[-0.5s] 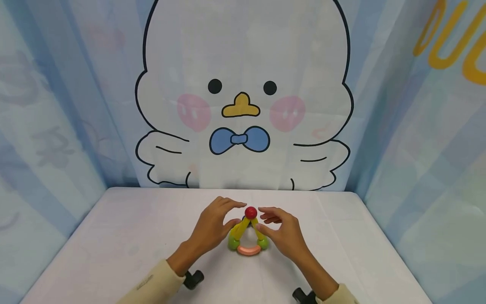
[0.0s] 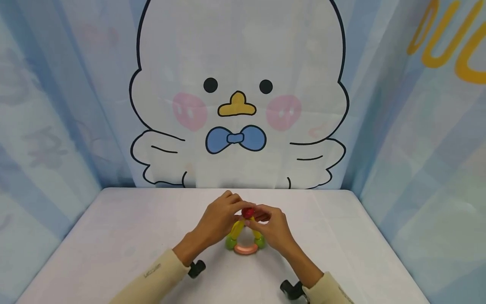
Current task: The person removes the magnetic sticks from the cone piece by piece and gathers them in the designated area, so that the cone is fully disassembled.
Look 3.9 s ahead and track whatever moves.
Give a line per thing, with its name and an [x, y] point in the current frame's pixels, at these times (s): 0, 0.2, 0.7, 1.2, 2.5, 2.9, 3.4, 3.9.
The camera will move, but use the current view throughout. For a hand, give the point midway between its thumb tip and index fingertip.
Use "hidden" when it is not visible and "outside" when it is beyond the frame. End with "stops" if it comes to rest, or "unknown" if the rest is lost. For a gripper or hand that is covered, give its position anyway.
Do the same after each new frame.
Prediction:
red magnetic ball: [248, 213] [247, 212] [245, 211] [225, 209] [198, 221] stops
left hand: [249, 212] [249, 212] [246, 212] [226, 211] [200, 221] [207, 218] [242, 220] [243, 220]

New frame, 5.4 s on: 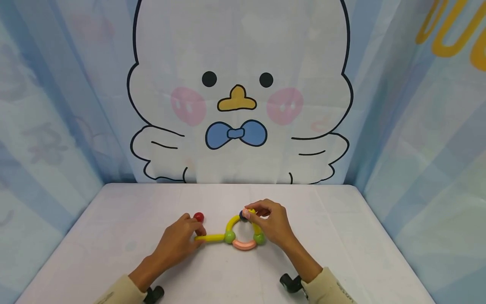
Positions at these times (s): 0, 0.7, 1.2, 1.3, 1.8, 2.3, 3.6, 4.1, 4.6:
straight yellow magnetic stick: [257, 225] [256, 224] [257, 224] [257, 224] [256, 225] [257, 224] [260, 225] [266, 225] [275, 227]
straight pink magnetic stick: [246, 213] [246, 212] [245, 212] [245, 212] [245, 214] [245, 218] [247, 232] stops
left hand: [207, 240] [220, 229] [243, 209] [245, 208] [246, 210] [246, 217] [250, 239] stops
right hand: [246, 211] [246, 211] [247, 210] [247, 210] [247, 211] [250, 211] [255, 213] [267, 216] [279, 221]

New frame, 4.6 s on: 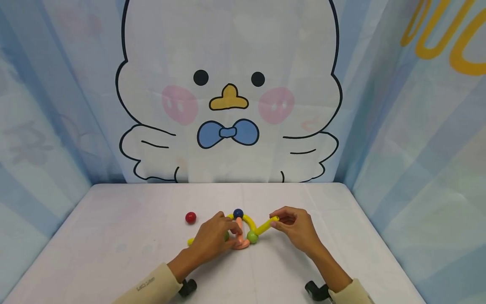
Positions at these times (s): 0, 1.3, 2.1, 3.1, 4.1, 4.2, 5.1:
straight yellow magnetic stick: [191, 242] [191, 242] [191, 242] [202, 241] [183, 247] [179, 247] [166, 248]
straight yellow magnetic stick: [267, 225] [272, 237] hidden [271, 237] stops
left hand: [242, 238] [241, 236] [213, 237] [209, 243] [187, 247] [184, 247] [172, 248]
right hand: [271, 219] [276, 234] [243, 227] [222, 235] stops

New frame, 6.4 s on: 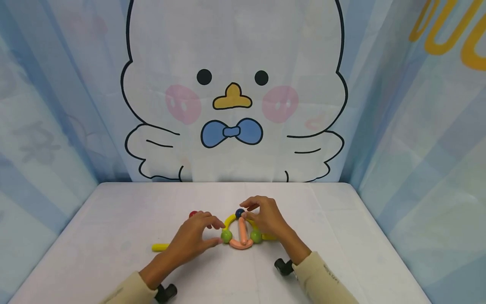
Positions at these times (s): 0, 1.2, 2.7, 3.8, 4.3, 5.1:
straight pink magnetic stick: [242, 231] [239, 230] [226, 222] [209, 231] [194, 240] [167, 258]
left hand: [225, 234] [240, 232] [223, 225] [206, 232] [190, 239] [162, 257]

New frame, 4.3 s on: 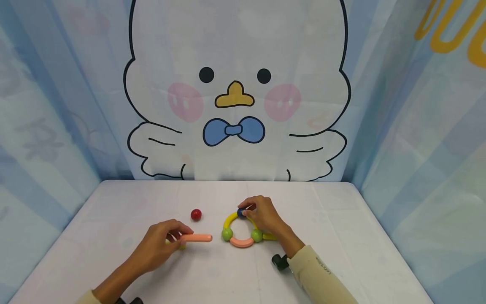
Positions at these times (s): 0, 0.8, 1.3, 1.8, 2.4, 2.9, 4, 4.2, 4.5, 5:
straight pink magnetic stick: [196, 238] [169, 256] [164, 263] stops
left hand: [191, 237] [164, 255] [161, 259] [160, 261] [167, 259] [192, 251] [242, 244] [247, 243] [254, 238] [258, 237]
right hand: [243, 209] [243, 209] [243, 209] [243, 209] [243, 209] [246, 206] [270, 224] [274, 226] [279, 231] [281, 237]

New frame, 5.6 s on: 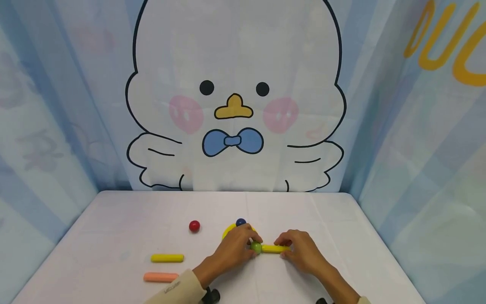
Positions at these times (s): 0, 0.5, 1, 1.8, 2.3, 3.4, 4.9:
straight yellow magnetic stick: [276, 249] [276, 251] [283, 248] [319, 247] [329, 247] [337, 248] [337, 248]
left hand: [260, 248] [260, 247] [260, 247] [259, 247] [260, 247] [234, 242] [234, 248]
right hand: [280, 249] [279, 252] [286, 248] [321, 246] [331, 245] [289, 234] [239, 255]

